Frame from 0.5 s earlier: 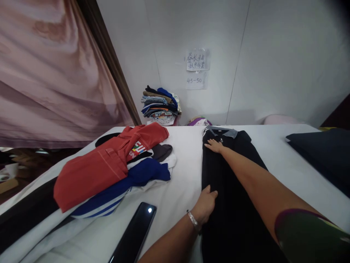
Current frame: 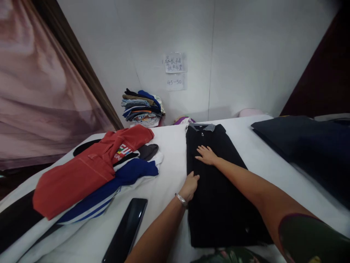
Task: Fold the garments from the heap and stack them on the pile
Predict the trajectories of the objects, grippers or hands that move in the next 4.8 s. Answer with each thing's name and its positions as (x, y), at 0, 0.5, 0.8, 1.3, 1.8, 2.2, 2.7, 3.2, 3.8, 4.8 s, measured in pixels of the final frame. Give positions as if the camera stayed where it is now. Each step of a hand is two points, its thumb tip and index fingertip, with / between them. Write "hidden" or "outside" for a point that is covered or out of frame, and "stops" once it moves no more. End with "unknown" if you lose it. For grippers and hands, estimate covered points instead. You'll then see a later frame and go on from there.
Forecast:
black zip jacket with grey collar: (219, 175) (221, 174) (221, 174) (222, 175) (220, 179) (218, 183) (216, 180) (212, 178) (212, 175) (212, 172)
right hand: (196, 157)/(196, 150) (211, 163)/(210, 155) (217, 193)/(211, 177) (264, 195)/(261, 180) (265, 214)/(255, 190) (255, 193)/(247, 180) (234, 164)/(233, 154) (238, 166)/(238, 156) (236, 169)/(234, 157) (237, 176)/(232, 170)

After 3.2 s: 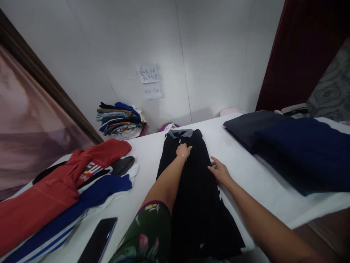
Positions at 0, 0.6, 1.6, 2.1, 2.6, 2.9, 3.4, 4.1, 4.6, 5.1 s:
black zip jacket with grey collar: (189, 183) (189, 180) (189, 177) (189, 178) (188, 182) (187, 184) (187, 187) (183, 190) (185, 189) (188, 185)
left hand: (192, 146)/(188, 147) (185, 146)/(184, 148) (198, 141)/(192, 138) (202, 145)/(197, 141) (186, 176)/(185, 169) (189, 223)/(184, 208) (171, 199)/(165, 207) (170, 202)/(166, 209) (192, 219)/(195, 221) (191, 211)/(188, 192)
right hand: (209, 167)/(210, 157) (207, 170)/(206, 159) (208, 177)/(205, 171) (209, 178)/(206, 172) (209, 178)/(207, 172) (208, 177)/(205, 172) (202, 223)/(196, 215) (192, 216)/(190, 220) (200, 221)/(194, 227) (207, 151)/(206, 147)

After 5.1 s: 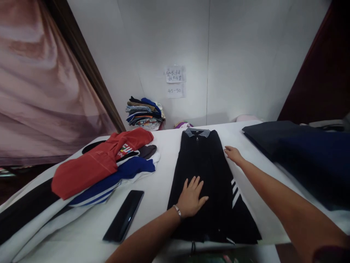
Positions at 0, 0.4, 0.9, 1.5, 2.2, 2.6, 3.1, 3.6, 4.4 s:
black zip jacket with grey collar: (203, 178) (202, 175) (204, 173) (204, 172) (203, 168) (203, 170) (200, 170) (204, 173) (202, 169)
left hand: (207, 198)/(205, 182) (206, 199)/(205, 181) (207, 199)/(205, 182) (185, 150)/(182, 147) unknown
right hand: (224, 150)/(223, 147) (216, 138)/(219, 135) (211, 138)/(211, 135) (209, 146)/(211, 141) (208, 148)/(210, 143) (208, 147)/(210, 143) (207, 146)/(209, 142) (219, 165)/(219, 156) (213, 181)/(211, 169)

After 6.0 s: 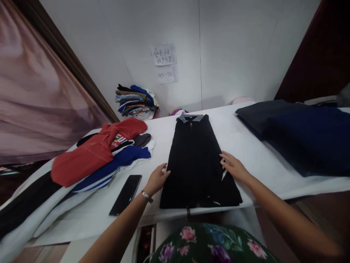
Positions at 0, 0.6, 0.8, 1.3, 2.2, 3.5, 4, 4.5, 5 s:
black zip jacket with grey collar: (195, 157) (195, 157) (195, 157) (194, 158) (194, 158) (178, 173) (180, 176) (184, 172) (194, 166)
left hand: (169, 170)/(167, 163) (170, 186)/(167, 174) (170, 185)/(167, 174) (161, 183)/(167, 169) (169, 182)/(178, 175) unknown
right hand: (221, 162)/(218, 155) (231, 190)/(225, 178) (234, 187)/(227, 176) (233, 181)/(223, 171) (220, 177)/(214, 170) (209, 167)/(210, 163) (231, 134)/(233, 133) (245, 138)/(248, 137) (260, 151)/(265, 151)

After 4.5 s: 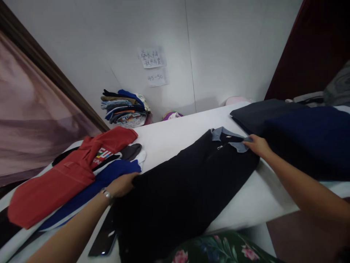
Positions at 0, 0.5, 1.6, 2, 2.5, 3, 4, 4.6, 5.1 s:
black zip jacket with grey collar: (180, 188) (191, 179) (196, 195) (196, 191) (195, 188) (195, 183) (196, 180) (199, 175) (198, 174)
left hand: (133, 182)/(143, 174) (148, 165)/(151, 159) (164, 206)/(166, 203) (159, 211)/(165, 200) (159, 215)/(162, 198) (165, 202)/(162, 196) (208, 174)/(210, 171) (212, 164)/(212, 163) (208, 163)/(212, 160)
right hand: (243, 143)/(246, 141) (260, 157)/(265, 156) (276, 177)/(263, 167) (273, 174)/(260, 166) (268, 181)/(256, 167) (234, 162)/(235, 164) (232, 162)/(233, 162) (232, 161)/(233, 159) (261, 163)/(259, 163)

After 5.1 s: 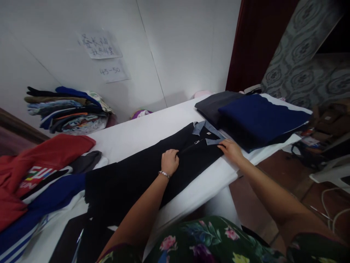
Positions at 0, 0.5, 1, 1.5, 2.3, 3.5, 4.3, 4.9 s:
left hand: (177, 156)/(180, 152) (186, 158)/(187, 150) (190, 166)/(189, 156) (179, 156)/(179, 149) (150, 150)/(149, 151) (135, 158)/(129, 161) (172, 172)/(169, 168) (169, 168)/(169, 170)
right hand: (218, 146)/(218, 146) (213, 150)/(209, 143) (202, 159)/(202, 148) (203, 147)/(201, 140) (189, 128)/(187, 125) (192, 128)/(194, 127) (187, 142)/(181, 139) (191, 142)/(186, 143)

